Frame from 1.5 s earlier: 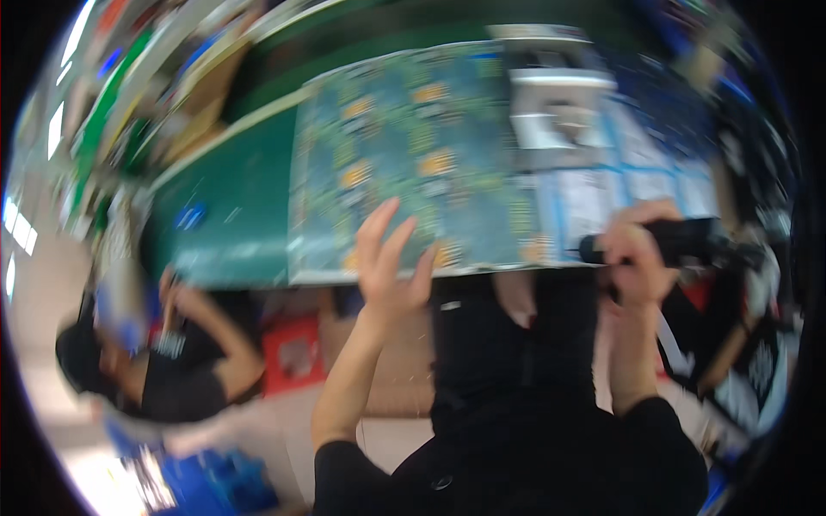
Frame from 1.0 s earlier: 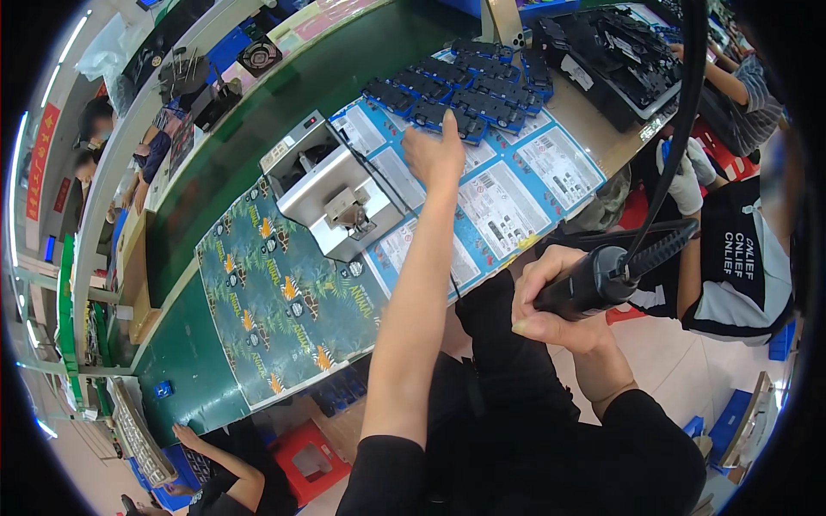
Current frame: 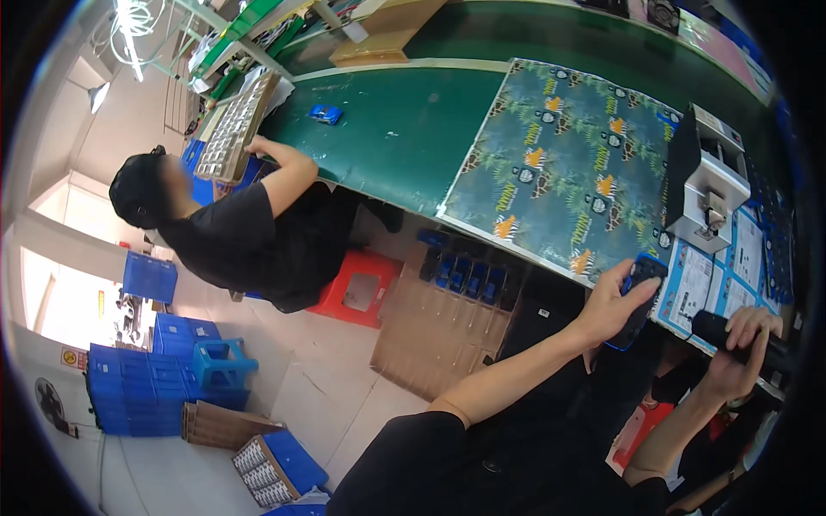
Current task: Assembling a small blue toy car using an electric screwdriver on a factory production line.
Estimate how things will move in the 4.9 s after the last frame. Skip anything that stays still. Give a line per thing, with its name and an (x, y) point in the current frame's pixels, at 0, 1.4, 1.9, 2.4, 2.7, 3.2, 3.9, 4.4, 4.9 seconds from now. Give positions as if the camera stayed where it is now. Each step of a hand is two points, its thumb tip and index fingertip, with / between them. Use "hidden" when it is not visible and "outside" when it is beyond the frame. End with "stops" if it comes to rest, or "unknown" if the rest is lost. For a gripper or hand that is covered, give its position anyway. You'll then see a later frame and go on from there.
black electric screwdriver: (742, 342) (751, 320) (739, 292) (786, 236) (765, 198) (768, 262) (736, 249) (766, 263) (775, 207)
blue toy car: (635, 303) (639, 275) (647, 270) (633, 271) (632, 266) (630, 271) (634, 276) (625, 263) (612, 245)
left hand: (653, 282)/(655, 279) (656, 257)/(659, 248) (659, 254)/(658, 236) (649, 257)/(648, 246) (646, 252)/(646, 244) (646, 251)/(646, 241) (651, 256)/(651, 241) (635, 241)/(636, 226) (620, 245)/(618, 209)
right hand: (759, 334)/(758, 327) (760, 294)/(762, 283) (731, 265)/(734, 266) (765, 193)/(769, 200) (745, 161)/(743, 166) (757, 229)/(751, 235) (687, 213)/(705, 229) (728, 225)/(733, 234) (747, 172)/(748, 187)

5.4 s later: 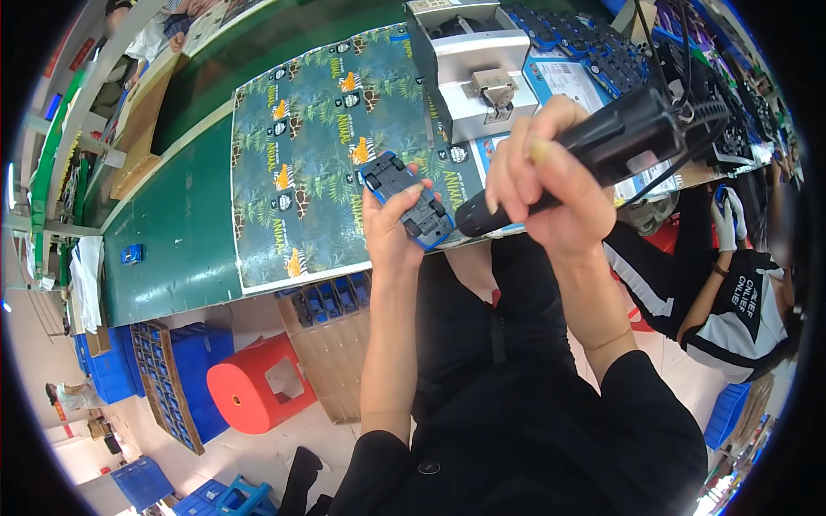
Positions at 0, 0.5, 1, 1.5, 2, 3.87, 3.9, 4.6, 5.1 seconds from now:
black electric screwdriver: (581, 157) (529, 162) (525, 178) (586, 209) (568, 157) (566, 161) stops
blue toy car: (408, 200) (411, 203) (413, 202) (384, 213) (380, 218) (355, 231) (345, 233) (261, 269) (262, 264)
left hand: (416, 192)/(390, 160) (411, 188)/(401, 163) (408, 182)/(403, 166) (348, 187)/(382, 165) (364, 216)/(381, 176) (327, 222)/(340, 188) (325, 224)/(332, 192) (228, 260)/(243, 242) (234, 263)/(245, 234)
right hand: (540, 149)/(533, 153) (446, 206)/(476, 188) (463, 222)/(480, 194) (562, 225)/(557, 195) (518, 153)/(526, 157) (525, 156)/(534, 151) (528, 155)/(537, 150) (531, 142)/(538, 145) (535, 144)/(541, 144)

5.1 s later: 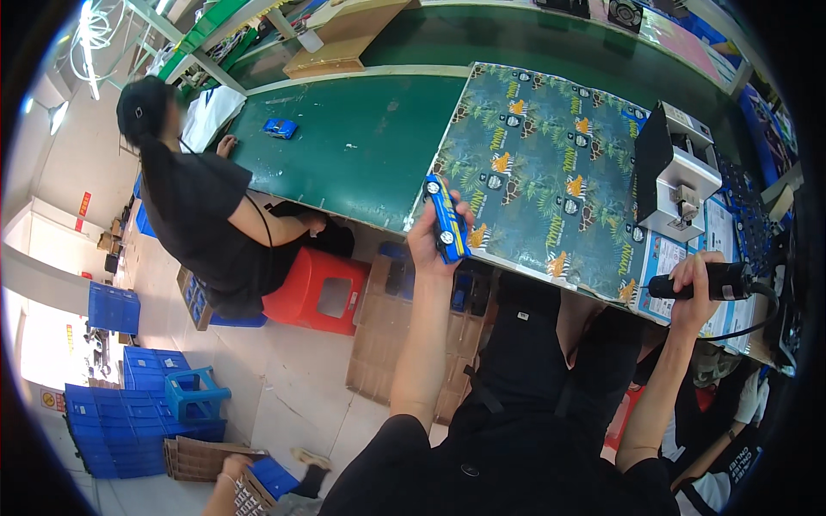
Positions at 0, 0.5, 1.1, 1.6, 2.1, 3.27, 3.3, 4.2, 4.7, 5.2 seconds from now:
black electric screwdriver: (703, 281) (707, 286) (707, 288) (711, 276) (657, 220) (690, 261) (695, 265) (668, 258) stops
blue toy car: (445, 219) (457, 207) (485, 194) (571, 216) (567, 232) (575, 235) (571, 235) (507, 193) (296, 191) (288, 208)
left hand: (422, 201)/(445, 185) (409, 198)/(441, 176) (406, 191)/(443, 170) (519, 222)/(508, 202) (556, 239)/(548, 218) (533, 226)/(530, 207) (523, 220)/(521, 204) (478, 177)/(468, 152) (277, 192)/(297, 174) (277, 202)/(294, 188)
right hand: (696, 260)/(698, 262) (703, 265)/(701, 271) (701, 269)/(700, 273) (713, 267)/(712, 257) (638, 198)/(643, 189) (659, 252)/(659, 228) (680, 264)/(674, 234) (651, 244)/(654, 237) (665, 241)/(662, 241) (659, 237)/(658, 236)

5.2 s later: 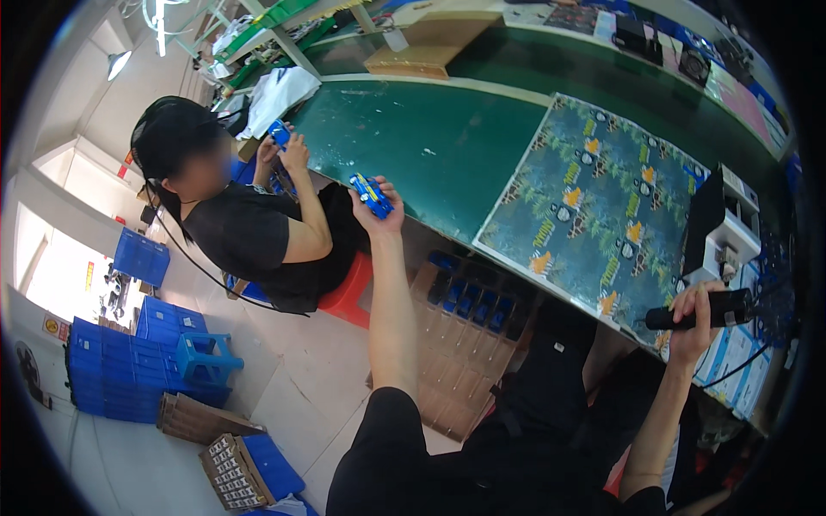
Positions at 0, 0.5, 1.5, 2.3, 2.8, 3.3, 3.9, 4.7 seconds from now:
black electric screwdriver: (703, 311) (707, 311) (712, 327) (748, 430) (745, 436) (747, 412) (779, 297) (773, 246)
blue toy car: (372, 196) (385, 187) (514, 141) stops
blue toy car: hidden hidden hidden hidden (760, 311) (688, 342) (662, 322) (668, 317)
left hand: (348, 188)/(369, 178) (370, 171)/(380, 172) (490, 196)/(479, 158) (759, 349)/(755, 349) (761, 299)/(748, 272) (683, 312)/(682, 312) (664, 304)/(665, 300) (660, 306)/(660, 292)
right hand: (701, 291)/(700, 291) (706, 291)/(704, 291) (706, 307)/(705, 308) (737, 412)/(740, 411) (733, 422)/(742, 417) (744, 396)/(743, 397) (774, 264)/(778, 267) (751, 224)/(753, 235)

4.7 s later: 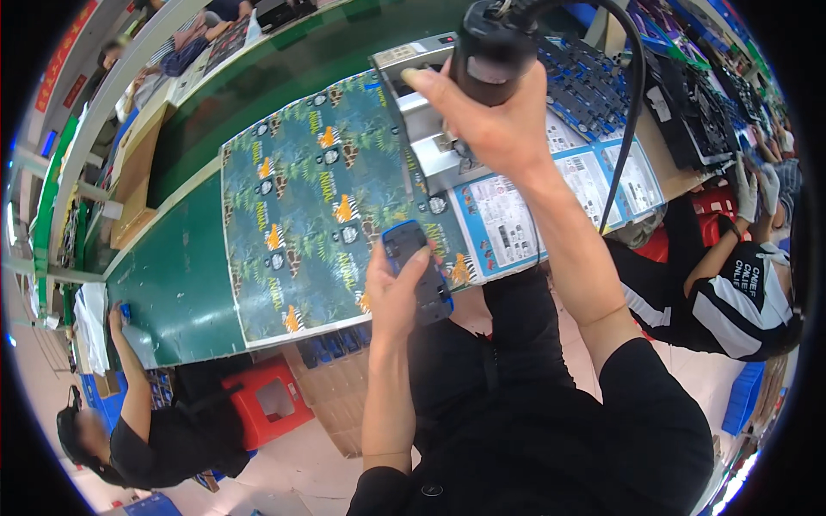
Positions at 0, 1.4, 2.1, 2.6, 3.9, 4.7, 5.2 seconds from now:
black electric screwdriver: (488, 67) (516, 206) (509, 201) (515, 211) (506, 194) stops
blue toy car: (418, 272) (424, 280) (428, 283) (422, 281) (469, 338) (480, 355) (458, 345)
left hand: (421, 251)/(412, 236) (442, 249)/(429, 236) (448, 255)/(434, 240) (443, 266)/(427, 236) (486, 327)/(467, 297) (493, 348)/(482, 322) (459, 332)/(454, 316)
right hand: (416, 88)/(438, 91) (430, 213)/(454, 204) (433, 218)/(463, 202) (433, 248)/(454, 217) (507, 340)/(524, 286) (490, 395)/(475, 331) (493, 393)/(498, 338)

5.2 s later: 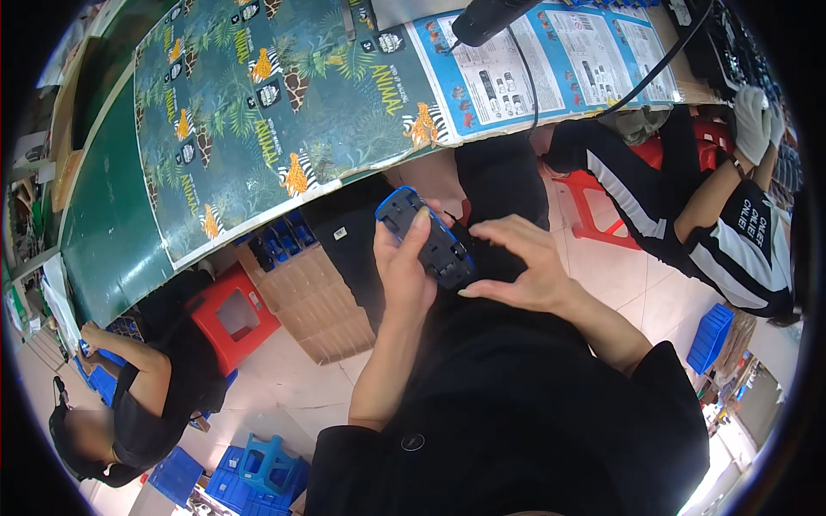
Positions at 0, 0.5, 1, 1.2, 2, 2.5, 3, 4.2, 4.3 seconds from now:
blue toy car: (425, 237) (434, 241) (467, 253) (475, 253) (475, 245) (428, 239) (431, 233) (439, 227) (441, 224)
left hand: (425, 218)/(418, 196) (445, 232)/(425, 203) (489, 266)/(474, 231) (495, 265)/(479, 232) (491, 252)/(477, 221) (423, 219)/(417, 199) (422, 216)/(410, 196) (419, 205)/(404, 189) (431, 204)/(418, 189)
right hand: (472, 300)/(477, 227) (471, 251)/(476, 206) (467, 265)/(457, 220) (468, 262)/(462, 222) (471, 235)/(463, 213) (458, 270)/(459, 238) (447, 263)/(447, 257) (445, 238)/(441, 219) (453, 237)/(450, 223)

